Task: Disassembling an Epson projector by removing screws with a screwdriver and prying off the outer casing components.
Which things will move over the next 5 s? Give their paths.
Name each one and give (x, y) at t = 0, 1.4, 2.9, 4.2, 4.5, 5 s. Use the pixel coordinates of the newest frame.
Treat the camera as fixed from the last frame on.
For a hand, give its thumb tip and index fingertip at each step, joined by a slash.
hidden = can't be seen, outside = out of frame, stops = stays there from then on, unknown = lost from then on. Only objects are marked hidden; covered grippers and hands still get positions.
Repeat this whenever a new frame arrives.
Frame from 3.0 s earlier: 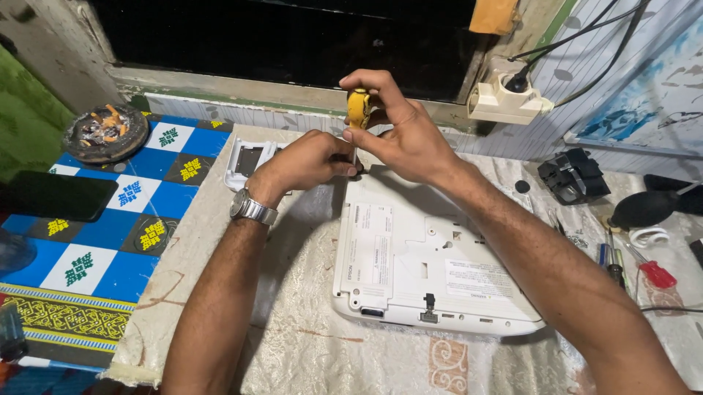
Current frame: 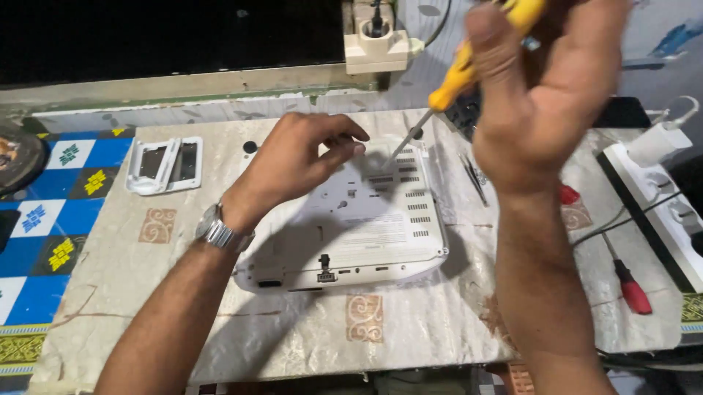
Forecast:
white Epson projector: (343, 214) (343, 214) (343, 214) (343, 214) (339, 207) (331, 204)
yellow-handled screwdriver: (459, 77) (333, 149) (439, 179) (430, 172) (430, 172) hidden
left hand: (364, 148)/(368, 144) (353, 196)/(345, 192) (228, 157)/(248, 156) (229, 158)/(250, 165) (225, 157)/(246, 160) (222, 162)/(231, 152)
right hand: (435, 31)/outside (328, 164)/(301, 105) (447, 214)/(432, 190) (445, 192)/(434, 177) (425, 183)/(420, 189) (400, 178)/(404, 181)

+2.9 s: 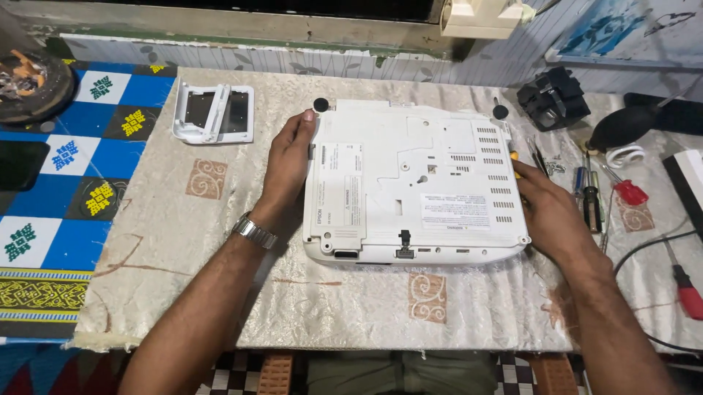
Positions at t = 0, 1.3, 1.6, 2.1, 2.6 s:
white Epson projector: (413, 183) (413, 183) (413, 182) (416, 178) (434, 122)
left hand: (310, 113)/(320, 114) (310, 114)/(325, 125) (310, 113)/(319, 118) (319, 118)/(314, 107) (273, 107)/(246, 23)
right hand: (516, 202)/(502, 175) (530, 179)/(518, 162) (520, 166)/(504, 173) (517, 158)/(500, 162) (645, 128)/(583, 66)

